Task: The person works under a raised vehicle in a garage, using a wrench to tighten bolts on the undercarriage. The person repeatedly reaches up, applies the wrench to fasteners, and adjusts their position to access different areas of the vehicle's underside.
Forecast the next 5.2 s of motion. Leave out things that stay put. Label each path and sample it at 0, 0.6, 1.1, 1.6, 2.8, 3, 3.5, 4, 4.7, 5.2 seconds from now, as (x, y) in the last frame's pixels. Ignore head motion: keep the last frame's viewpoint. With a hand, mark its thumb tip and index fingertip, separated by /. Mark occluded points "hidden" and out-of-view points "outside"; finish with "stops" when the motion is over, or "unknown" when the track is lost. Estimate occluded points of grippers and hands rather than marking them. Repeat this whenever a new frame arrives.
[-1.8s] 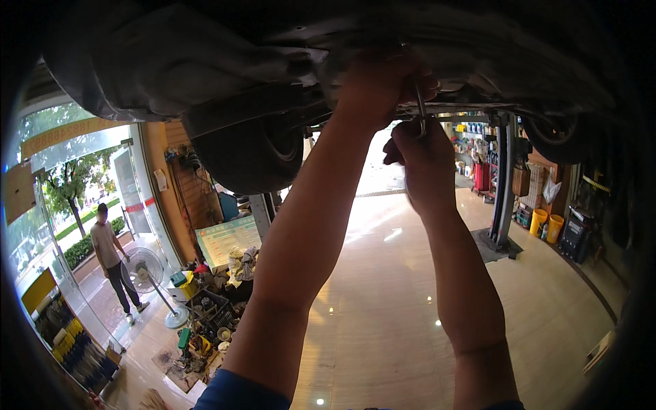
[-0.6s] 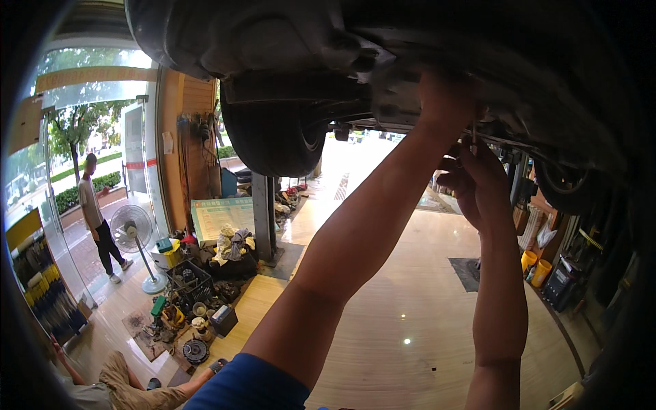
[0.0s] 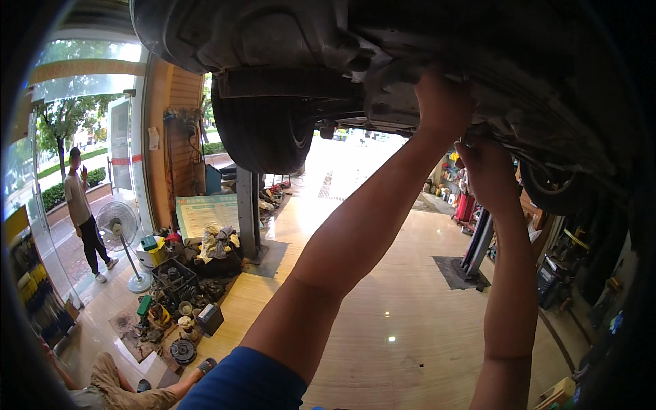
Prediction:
L-shaped metal socket wrench: (464, 128) (465, 132) (470, 127) (475, 135) (476, 139) (480, 135) (458, 138) (469, 140) stops
left hand: (468, 84)/(465, 76) (468, 88)/(467, 80) (484, 97)/(481, 85) (493, 109)/(481, 88) (489, 106)/(483, 87) (490, 112)/(483, 92) (477, 92)/(469, 91) (480, 97)/(471, 78) (476, 107)/(477, 100) (483, 107)/(481, 105)
right hand: (459, 148)/(460, 152) (443, 142)/(448, 147) (460, 156)/(470, 128) (473, 147)/(468, 160) (482, 131)/(473, 141) (480, 131)/(472, 141) (458, 130)/(455, 138) (469, 126)/(468, 130) (468, 121)/(463, 125) (466, 122)/(462, 127)

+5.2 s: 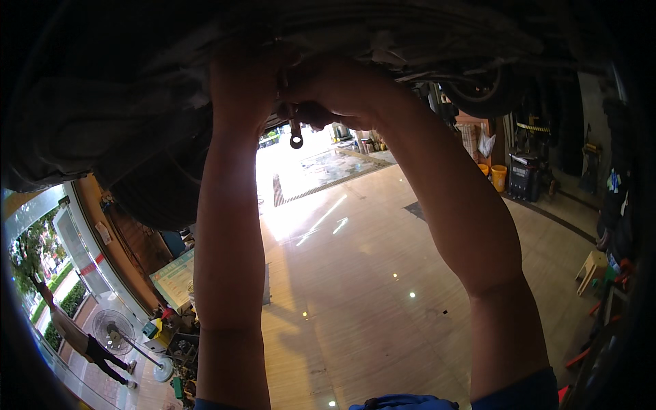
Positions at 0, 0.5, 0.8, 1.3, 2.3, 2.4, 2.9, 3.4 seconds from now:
L-shaped metal socket wrench: (290, 106) (297, 105) (294, 106) (291, 112) (383, 298) (404, 322) (451, 371) (470, 231)
left hand: (293, 55)/(291, 55) (301, 55)/(294, 38) (286, 49)/(279, 22) (286, 56)/(282, 24) (354, 294)/(362, 291) (356, 356)/(362, 354) (363, 367)/(364, 371) (461, 219)/(462, 230)
right hand: (272, 88)/(278, 95) (285, 92)/(280, 79) (287, 97)/(278, 86) (283, 98)/(284, 81) (382, 313)/(390, 313) (394, 368)/(400, 368) (446, 369)/(449, 371) (480, 239)/(471, 242)

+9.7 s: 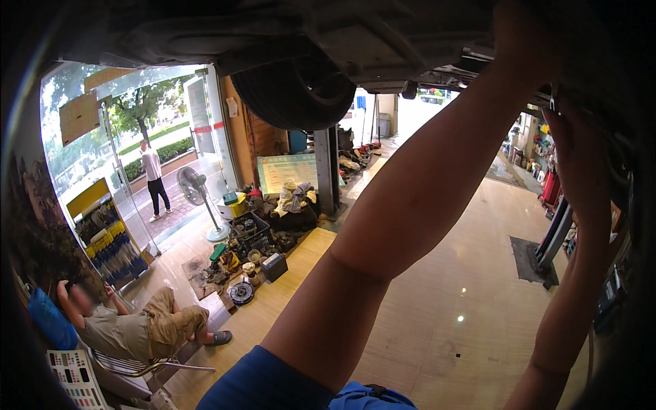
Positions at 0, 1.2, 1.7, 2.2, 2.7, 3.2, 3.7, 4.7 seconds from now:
L-shaped metal socket wrench: (556, 92) (574, 78) (593, 99) (593, 105) (589, 96) (584, 91) (588, 88) (565, 86)
left hand: (567, 29)/(549, 29) (586, 49)/(577, 53) (587, 39)/(589, 53) (576, 28)/(583, 52) unknown
right hand: (546, 116)/(548, 90) (567, 122)/(570, 108) (613, 129)/(601, 140) (617, 139)/(612, 122) (572, 119)/(581, 117) (586, 142)/(584, 126) (606, 130)/(588, 124) (576, 146)/(576, 138)

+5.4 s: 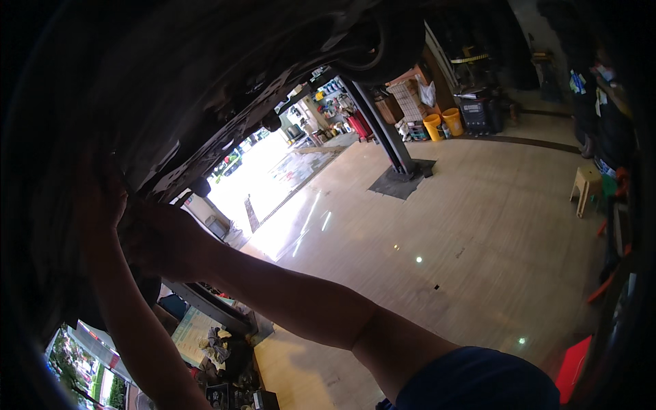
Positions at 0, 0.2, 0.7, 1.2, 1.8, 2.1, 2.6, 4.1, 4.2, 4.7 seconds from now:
L-shaped metal socket wrench: (129, 191) (135, 191) (130, 174) (130, 171) (124, 182) (137, 176) (125, 181) (122, 180) (122, 180) (127, 187)
left hand: (95, 147)/(112, 143) (91, 148)/(107, 149) (105, 149)/(113, 163) (115, 142)/(122, 150) (106, 146)/(114, 161) (103, 148)/(106, 164) (106, 140)/(110, 148) (99, 144)/(112, 150) (99, 144)/(112, 150) (103, 138)/(114, 144)
right hand: (144, 193)/(124, 214) (141, 217)/(147, 205) (153, 207)/(154, 191) (161, 210)/(162, 196) (139, 203)/(136, 217) (159, 202)/(151, 189) (137, 204)/(161, 214) (143, 216)/(148, 201) (147, 212)/(152, 197) (156, 165)/(139, 210)

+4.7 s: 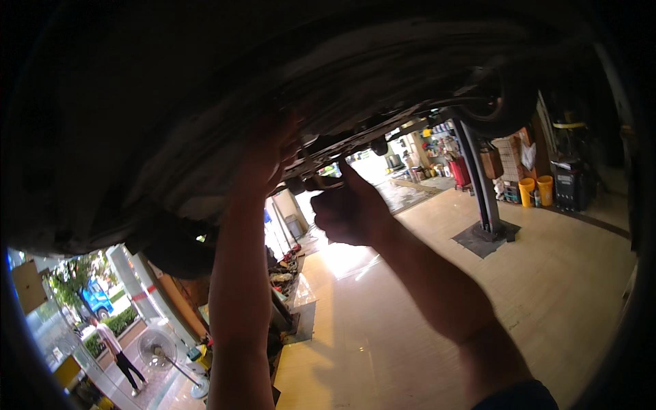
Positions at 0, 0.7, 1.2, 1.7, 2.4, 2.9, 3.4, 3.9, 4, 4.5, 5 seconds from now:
left hand: (292, 111)/(298, 121) (286, 118)/(299, 124) (298, 116)/(298, 130) (296, 118)/(297, 133) (289, 117)/(303, 123) (293, 119)/(301, 127) (291, 118)/(298, 128) (268, 112)/(277, 124) (268, 110)/(277, 123) (271, 110)/(272, 129) (273, 106)/(276, 122)
right hand: (342, 155)/(320, 184) (317, 184)/(322, 174) (317, 185)/(329, 198) (318, 178)/(319, 188) (320, 180)/(322, 174) (337, 169)/(318, 180) (316, 189)/(305, 187) (315, 191)/(316, 179) (305, 188)/(313, 183) (298, 172)/(303, 172) (298, 164)/(304, 159)

